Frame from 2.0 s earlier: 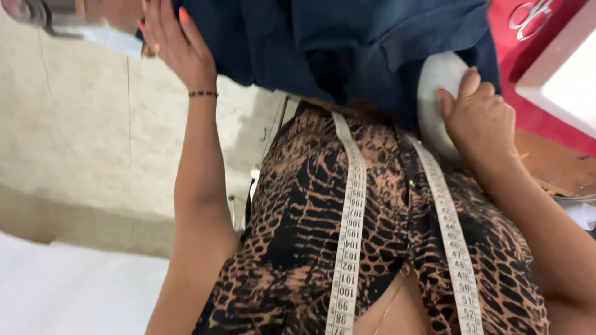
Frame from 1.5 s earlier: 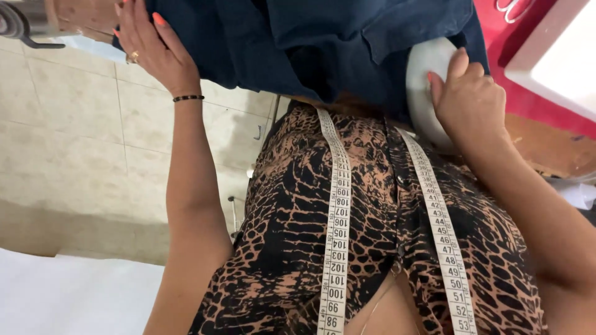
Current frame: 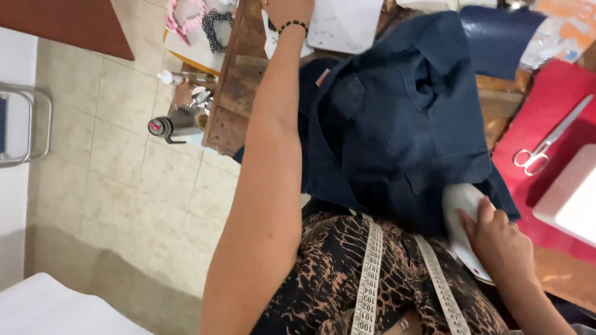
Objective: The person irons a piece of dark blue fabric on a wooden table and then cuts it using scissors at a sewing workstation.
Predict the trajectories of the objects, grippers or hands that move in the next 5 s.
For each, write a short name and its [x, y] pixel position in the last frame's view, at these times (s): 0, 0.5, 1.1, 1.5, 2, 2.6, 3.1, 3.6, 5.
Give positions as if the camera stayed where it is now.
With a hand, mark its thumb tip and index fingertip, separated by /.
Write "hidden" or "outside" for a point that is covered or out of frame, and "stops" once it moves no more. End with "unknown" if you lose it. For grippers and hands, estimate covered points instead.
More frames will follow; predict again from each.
white clothes iron: [468, 228] [492, 263] [497, 270] [494, 268] [481, 226] [472, 182] [453, 178] [435, 168] [439, 182]
right hand: [462, 215]/[490, 201] [485, 252]/[510, 235] [494, 257]/[516, 245] [496, 255]/[516, 240] [480, 220]/[494, 209] [468, 180]/[489, 164] [448, 175]/[473, 163] [435, 153]/[453, 151] [436, 175]/[456, 170]

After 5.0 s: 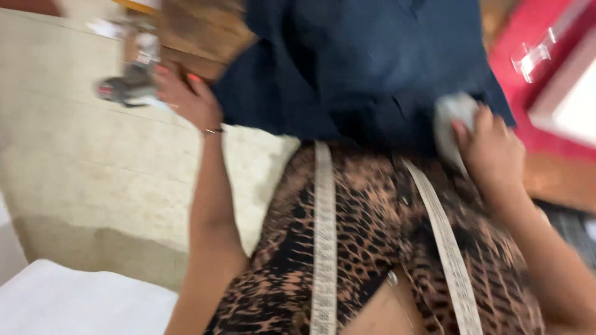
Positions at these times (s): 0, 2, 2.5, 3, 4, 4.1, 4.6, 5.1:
white clothes iron: [458, 135] [460, 135] [472, 143] [535, 192] [545, 174] [549, 177] [549, 184] [545, 183]
dark blue garment: [363, 74] [363, 74] [363, 74] [363, 74] [301, 103] [295, 106] [291, 98] [289, 102]
left hand: [191, 79]/[166, 68] [219, 74]/[216, 69] [195, 92]/[197, 99] unknown
right hand: [455, 127]/[480, 120] [457, 140]/[484, 120] [467, 155]/[494, 138] [548, 189]/[582, 182] [564, 166]/[592, 157] [567, 169]/[595, 160] [563, 175]/[588, 162] [560, 175]/[584, 162]

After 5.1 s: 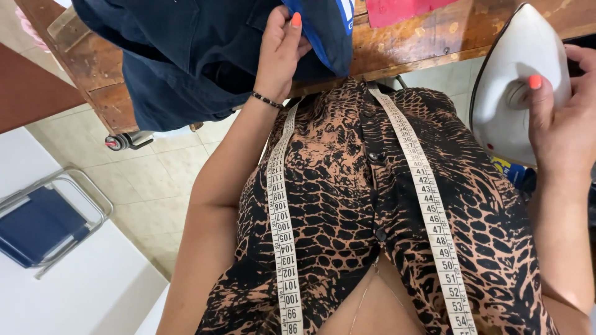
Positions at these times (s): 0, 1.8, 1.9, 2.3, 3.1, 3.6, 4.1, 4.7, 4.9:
white clothes iron: [518, 88] hidden [581, 72] [545, 84] [457, 41] [426, 18] [418, 22] [411, 26] [401, 27]
dark blue garment: [210, 51] [237, 47] [233, 54] [236, 54] [226, 62] [224, 52] [215, 55] stops
left hand: [298, 21]/[306, 12] [426, 47]/[437, 46] [390, 41]/[455, 28] [394, 70]/[380, 78] [373, 49]/[385, 36] [377, 33]/[373, 24] [367, 34]/[365, 33] [363, 37]/[360, 43] [363, 40]/[360, 42]

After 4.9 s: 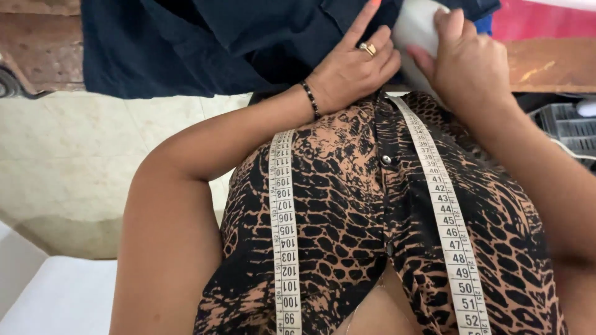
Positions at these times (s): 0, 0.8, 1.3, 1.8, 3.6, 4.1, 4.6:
white clothes iron: [426, 45] [439, 44] [422, 40] [444, 46] [450, 38] [449, 21] hidden
dark blue garment: [237, 42] [234, 45] [234, 43] [240, 42] hidden [260, 20] [254, 13]
right hand: [410, 45]/[445, 14] [422, 21]/[471, 9] [413, 38]/[453, 13] [431, 36]/[471, 20] [426, 33]/[465, 20] [406, 35]/[438, 10] unknown

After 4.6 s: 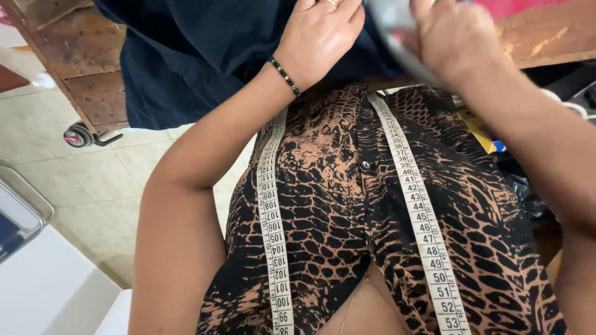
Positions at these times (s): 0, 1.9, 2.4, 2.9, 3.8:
dark blue garment: [223, 47] [253, 51] stops
left hand: [349, 11]/[351, 20] outside outside [405, 58]/outside [363, 15]/outside

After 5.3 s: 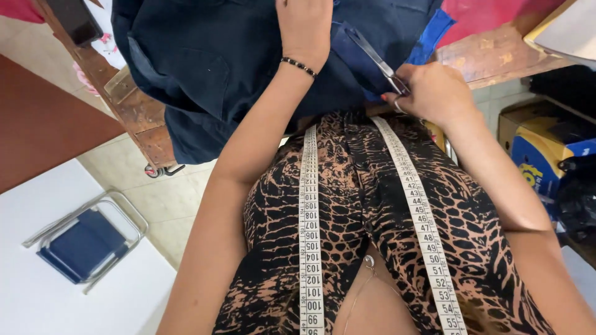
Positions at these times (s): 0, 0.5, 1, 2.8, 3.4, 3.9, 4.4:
shiny navy patch sheet: hidden hidden [338, 6] [383, 5] [410, 18] [404, 21] [399, 22]
silver scissors: [384, 67] [397, 57] [442, 57] [404, 98] [389, 105] stops
right hand: [386, 98]/[407, 90] [405, 87]/[424, 83] [406, 103]/[429, 88] [409, 147]/[415, 129] [396, 150]/[401, 134] [389, 146]/[408, 133] [389, 153]/[407, 137]

